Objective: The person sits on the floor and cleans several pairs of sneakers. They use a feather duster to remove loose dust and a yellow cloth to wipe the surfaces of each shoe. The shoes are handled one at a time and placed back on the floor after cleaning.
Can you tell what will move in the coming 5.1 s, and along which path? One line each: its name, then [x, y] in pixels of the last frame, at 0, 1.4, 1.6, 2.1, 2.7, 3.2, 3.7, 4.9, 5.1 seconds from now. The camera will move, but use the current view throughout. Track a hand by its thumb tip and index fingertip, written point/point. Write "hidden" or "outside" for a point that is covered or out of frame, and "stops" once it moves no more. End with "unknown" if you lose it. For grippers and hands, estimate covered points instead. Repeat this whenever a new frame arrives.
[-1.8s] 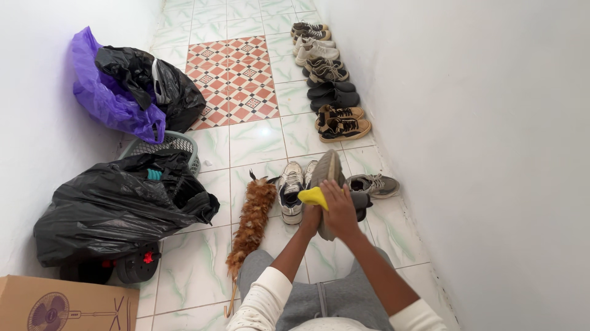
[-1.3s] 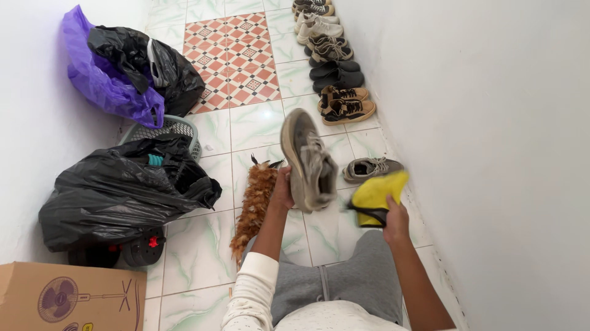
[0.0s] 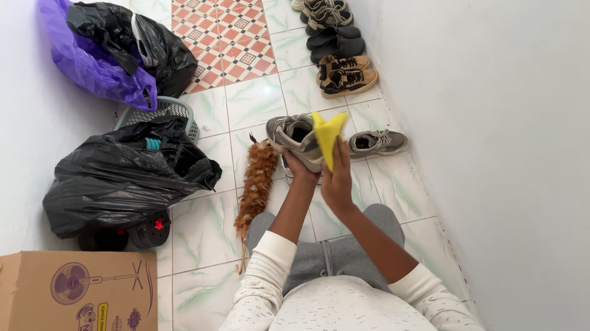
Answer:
yellow cloth with dark edge: [328, 134] [341, 150] [375, 178] [331, 122] [358, 196] [352, 128] [330, 117] [314, 156] [331, 177]
gray sneaker: [295, 141] [325, 163] [315, 158] [310, 182] [307, 156] [347, 167] [311, 150] [308, 183] [297, 184]
left hand: [282, 150]/[301, 133] [308, 152]/[326, 157] [300, 149]/[328, 156] [300, 175]/[331, 178] [296, 158]/[305, 155] [330, 178]/[328, 146] [323, 157]/[288, 131] [282, 159]/[305, 155] [266, 167]/[290, 161]
right hand: [330, 160]/[338, 144] [361, 169]/[353, 163] [404, 168]/[390, 164] [347, 151]/[348, 125] [378, 185]/[368, 184] [380, 141]/[366, 135] [349, 148]/[343, 124] [347, 183]/[326, 167] [364, 198]/[346, 185]

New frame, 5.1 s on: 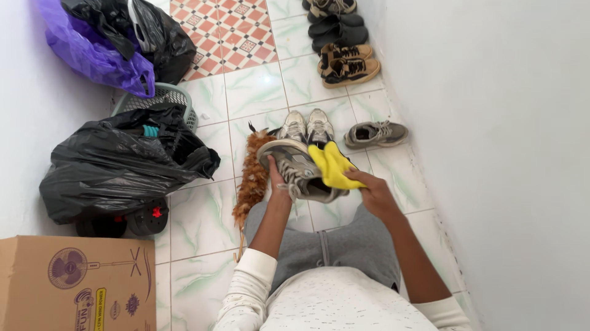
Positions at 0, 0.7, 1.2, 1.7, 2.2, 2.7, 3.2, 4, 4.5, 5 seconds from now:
yellow cloth with dark edge: [334, 166] [353, 257] [336, 233] [336, 208] [335, 199] [331, 182] [339, 162] [328, 208] [340, 249] [375, 142]
gray sneaker: [299, 172] [323, 186] [372, 190] [377, 180] [380, 173] [373, 174] stops
gray sneaker: [376, 134] [376, 134] [376, 134] [376, 134] [376, 134] [376, 134] [379, 137] [326, 135] [315, 171] [309, 163]
left hand: [267, 153]/[292, 148] [316, 156]/[313, 163] [343, 192]/[336, 188] [356, 177]/[345, 174] [355, 168]/[346, 165] [328, 165]/[333, 173] [335, 162]/[334, 162] [299, 148]/[315, 154] [295, 159]/[315, 160] [285, 152]/[308, 155]
right hand: [366, 188]/[348, 175] [336, 216]/[349, 228] [354, 203]/[349, 212] [357, 185]/[347, 194] [357, 176]/[347, 186] [349, 157]/[343, 167] [357, 142]/[347, 147] [331, 170]/[327, 167] [333, 204]/[330, 214] [385, 144]/[385, 135]

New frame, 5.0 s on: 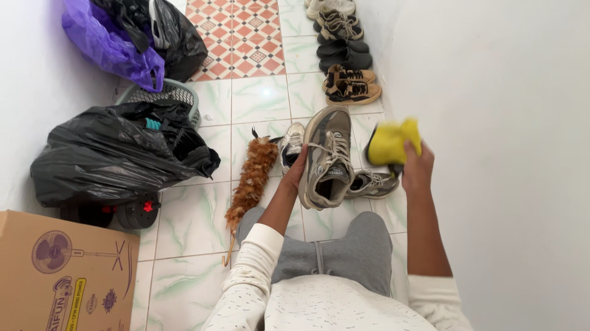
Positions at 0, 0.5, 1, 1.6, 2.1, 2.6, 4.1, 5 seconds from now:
yellow cloth with dark edge: [392, 143] [349, 154] [328, 135] [328, 140] [387, 159] [350, 145] [338, 161] [348, 163]
gray sneaker: [327, 157] [317, 158] [326, 176] [325, 137] [320, 143] [336, 159] [307, 152] [316, 152]
left hand: [305, 144]/[325, 150] [296, 139]/[320, 147] [317, 140]/[329, 147] [312, 132]/[333, 133] [303, 128]/[312, 132] [334, 149]/[332, 160] [301, 156]/[321, 151] [297, 156]/[319, 144]
right hand: [402, 145]/[402, 138] [369, 155]/[365, 152] [341, 159]/[328, 148] [333, 167]/[324, 159] [400, 158]/[407, 155] [345, 157]/[349, 137] [337, 189]/[334, 170] [353, 175]/[350, 169]

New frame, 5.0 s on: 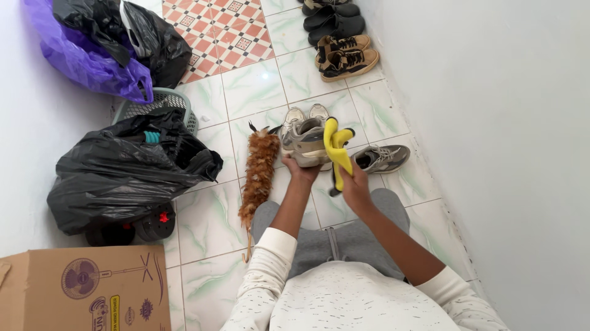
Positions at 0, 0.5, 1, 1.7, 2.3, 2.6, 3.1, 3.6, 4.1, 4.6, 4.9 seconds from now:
yellow cloth with dark edge: [337, 152] [349, 124] [350, 201] [361, 137] [356, 92] [334, 134] [371, 176] [320, 146] [382, 143] [330, 133] [305, 189]
gray sneaker: [305, 143] [299, 149] [284, 131] [334, 138] [341, 159] [327, 167] [309, 144] [313, 159] [301, 163] [311, 177] [300, 149]
left hand: [286, 151]/[307, 134] [279, 150]/[295, 140] [261, 138]/[281, 126] [327, 164]/[323, 140] [319, 169]/[325, 157] [316, 165]/[325, 164] [299, 159]/[309, 157] [304, 163]/[315, 158] [295, 162]/[308, 156] [307, 165]/[320, 160] [299, 163]/[311, 158]
right hand: [345, 164]/[341, 156] [358, 144]/[360, 128] [362, 186]/[358, 184] [351, 165]/[351, 156] [358, 113]/[362, 94] [340, 161]/[338, 144] [395, 164]/[386, 160] [336, 180]/[332, 158] [384, 135]/[388, 126] [340, 156]/[331, 132] [320, 207]/[312, 189]

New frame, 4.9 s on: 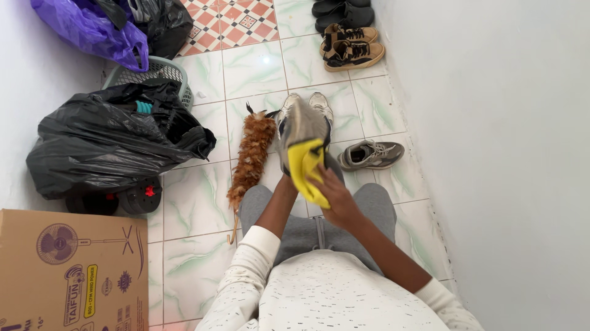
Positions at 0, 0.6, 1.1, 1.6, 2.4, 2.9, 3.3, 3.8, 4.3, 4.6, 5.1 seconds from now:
yellow cloth with dark edge: [309, 171] [366, 116] [343, 170] [333, 135] [356, 116] [325, 142] [352, 188] [328, 210] [348, 147] [351, 149] [324, 176]
gray sneaker: [306, 131] [314, 145] [297, 144] [314, 145] [326, 146] [317, 176] [309, 162] [339, 153] [376, 119] [375, 125] [368, 119]
left hand: [304, 146]/[316, 142] [299, 167]/[299, 158] [288, 167]/[288, 158] [300, 166]/[299, 161] [307, 166]/[307, 145] [306, 169]/[306, 155] [295, 175]/[292, 160] [318, 156]/[322, 142] [355, 113]/[343, 113] [351, 127]/[350, 131] [325, 162]/[325, 160]
right hand: [322, 191]/[316, 172] [366, 124]/[364, 120] [357, 167]/[349, 160] [335, 156]/[341, 144] [357, 115]/[354, 109] [325, 159]/[324, 146] [367, 165]/[357, 172] [330, 176]/[328, 187] [365, 129]/[360, 138] [365, 124]/[360, 136] [339, 153]/[331, 163]

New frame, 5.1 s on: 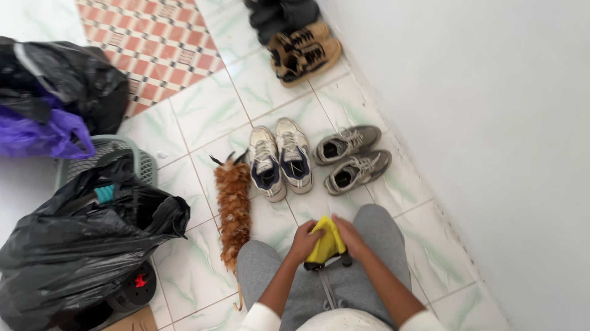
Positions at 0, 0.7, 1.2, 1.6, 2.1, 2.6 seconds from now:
yellow cloth with dark edge: [326, 243] [323, 277] [333, 297] [336, 295] [336, 280] [317, 233]
left hand: [323, 230]/[322, 224] [307, 266]/[305, 259] [317, 285]/[315, 277] [321, 286]/[320, 278] [325, 271]/[323, 258] [303, 223]/[297, 212]
right hand: [334, 213]/[329, 221] [336, 267]/[331, 261] [346, 289]/[340, 283] [350, 288]/[343, 283] [347, 265]/[341, 263] [326, 215]/[322, 213]

